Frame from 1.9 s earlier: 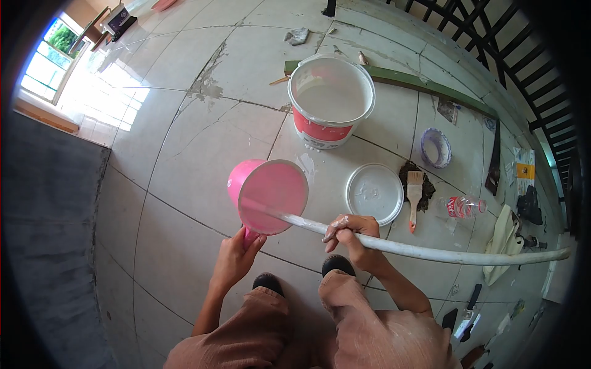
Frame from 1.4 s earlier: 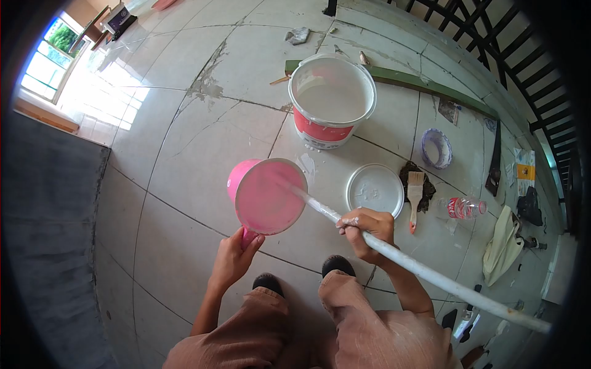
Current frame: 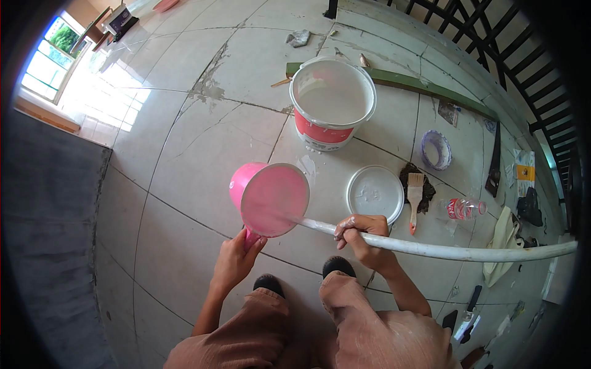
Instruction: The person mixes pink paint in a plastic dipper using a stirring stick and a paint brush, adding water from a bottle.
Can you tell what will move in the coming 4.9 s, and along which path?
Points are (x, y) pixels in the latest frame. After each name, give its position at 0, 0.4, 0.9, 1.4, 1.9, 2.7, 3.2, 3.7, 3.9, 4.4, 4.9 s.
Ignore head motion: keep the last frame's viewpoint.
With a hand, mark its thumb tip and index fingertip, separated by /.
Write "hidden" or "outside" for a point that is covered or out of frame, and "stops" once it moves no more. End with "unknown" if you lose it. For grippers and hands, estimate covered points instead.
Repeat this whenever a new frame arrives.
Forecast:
pink plastic dipper: (272, 198) (271, 196) (270, 197) (276, 202) (288, 224) (268, 218) (269, 208) (267, 205) stops
long white stirring stick: (392, 244) (379, 274) (393, 251) (394, 246) (389, 231) (387, 239) (385, 240) (383, 236) (374, 256) (381, 233) (378, 248)
left hand: (264, 238)/(254, 240) (264, 237)/(254, 238) (263, 237)/(254, 239) (260, 234)/(260, 250) (266, 245)/(261, 263) (249, 237)/(234, 243) (245, 206)/(227, 208) (244, 198)/(226, 196) stops
right hand: (350, 229)/(342, 235) (341, 244)/(334, 244) (350, 229)/(342, 232) (347, 228)/(340, 230) (341, 228)/(335, 231) (333, 235)/(328, 238) (336, 219)/(330, 222) (331, 221)/(325, 220) (327, 224)/(321, 224) (330, 223)/(324, 228) (325, 234)/(317, 239)

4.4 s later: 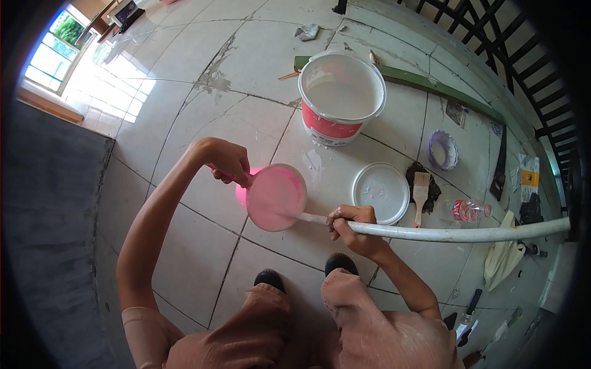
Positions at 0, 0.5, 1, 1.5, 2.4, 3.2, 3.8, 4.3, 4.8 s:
long white stirring stick: (388, 232) (384, 247) (380, 250) (384, 238) (387, 230) (387, 231) (384, 236) (383, 248) (391, 219)
right hand: (336, 220)/(330, 224) (331, 230)/(323, 235) (335, 219)/(329, 218) (333, 226)/(326, 234) (339, 219)/(331, 224) (338, 220)/(330, 223) (334, 222)/(326, 228) (335, 218)/(327, 221) (339, 206)/(332, 210)

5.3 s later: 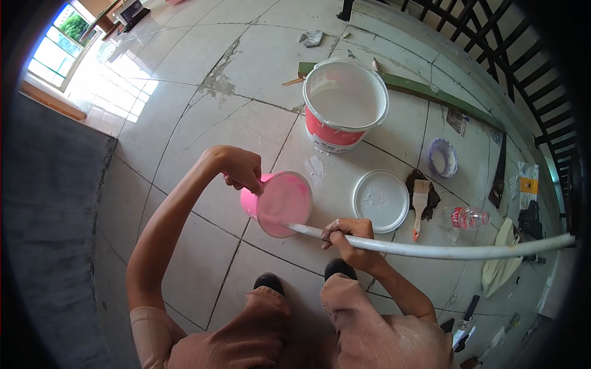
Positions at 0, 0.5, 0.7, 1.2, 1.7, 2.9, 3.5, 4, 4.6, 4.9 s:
long white stirring stick: (383, 246) (386, 245) (388, 244) (394, 231) (387, 241) (391, 246) (390, 239) (380, 274) (391, 249) (385, 264)
right hand: (335, 232)/(328, 238) (340, 218)/(332, 218) (342, 227)/(335, 230) (349, 216)/(342, 219) (339, 229)/(330, 236) (348, 221)/(341, 223) (345, 227)/(337, 234) (337, 243)/(331, 244) (344, 224)/(337, 224) (338, 243)/(333, 244)

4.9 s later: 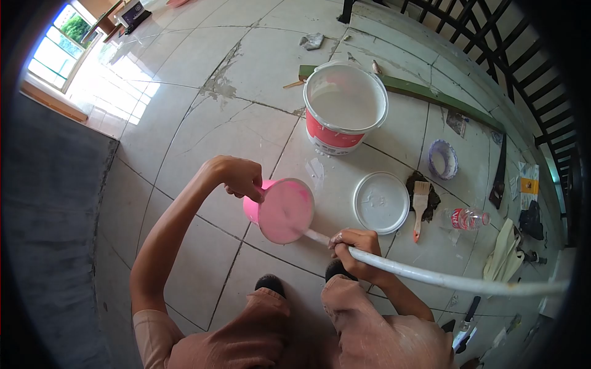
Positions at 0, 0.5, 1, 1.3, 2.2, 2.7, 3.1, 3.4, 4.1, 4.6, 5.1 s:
long white stirring stick: (385, 265) (393, 248) (388, 246) (395, 246) (388, 258) (389, 246) (382, 263) (387, 248) (380, 275) (395, 249) (386, 251)
right hand: (339, 244)/(333, 245) (349, 223)/(342, 226) (339, 234)/(332, 240) (351, 223)/(345, 227) (346, 227)/(339, 230) (342, 233)/(334, 240) (338, 232)/(331, 232) (338, 235)/(332, 241) (338, 245)/(331, 248) (351, 227)/(344, 230) (338, 236)/(330, 242)

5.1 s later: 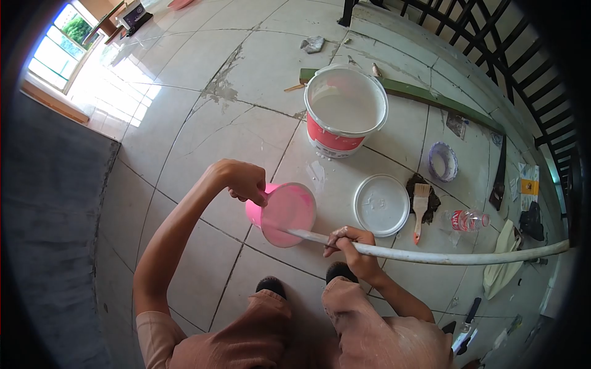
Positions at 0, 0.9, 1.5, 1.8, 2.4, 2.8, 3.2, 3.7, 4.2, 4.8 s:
long white stirring stick: (386, 253) (388, 253) (383, 270) (390, 251) (384, 267) (385, 266) (381, 236) (387, 264) (397, 254) (397, 257)
left hand: (262, 204)/(244, 199) (262, 205)/(243, 199) (262, 205)/(243, 200) (261, 207)/(242, 200) (264, 205)/(245, 200) (260, 205)/(242, 201) (253, 205)/(242, 205) (261, 206)/(243, 205) (268, 215)/(253, 213) (270, 207)/(251, 204)
right hand: (339, 238)/(331, 244) (339, 242)/(330, 248) (338, 249)/(332, 255) (343, 239)/(337, 247) (336, 250)/(330, 258) (343, 235)/(336, 240) (330, 227)/(322, 234) (346, 237)/(340, 240) (354, 236)/(346, 239) (353, 243)/(347, 250)

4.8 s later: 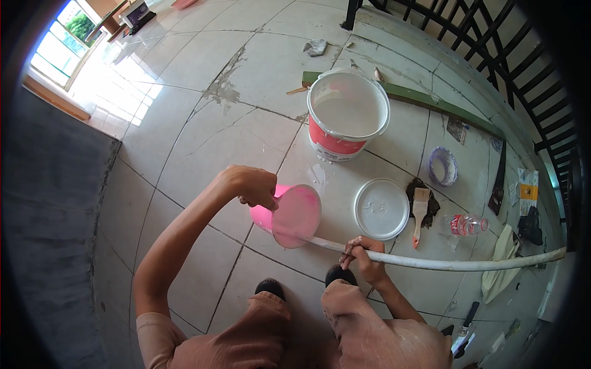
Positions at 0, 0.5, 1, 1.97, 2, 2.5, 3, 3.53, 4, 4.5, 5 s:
long white stirring stick: (397, 260) (395, 248) (399, 236) (397, 238) (397, 236) (395, 243) (393, 246) (393, 249) (395, 241) stops
right hand: (353, 246)/(347, 253) (351, 226)/(344, 230) (354, 223)/(347, 229) (353, 230)/(344, 236) (353, 228)/(344, 233) (350, 235)/(342, 240) (348, 237)/(342, 245) (348, 234)/(343, 242) (350, 228)/(343, 236) (349, 233)/(344, 240) (355, 231)/(346, 237)

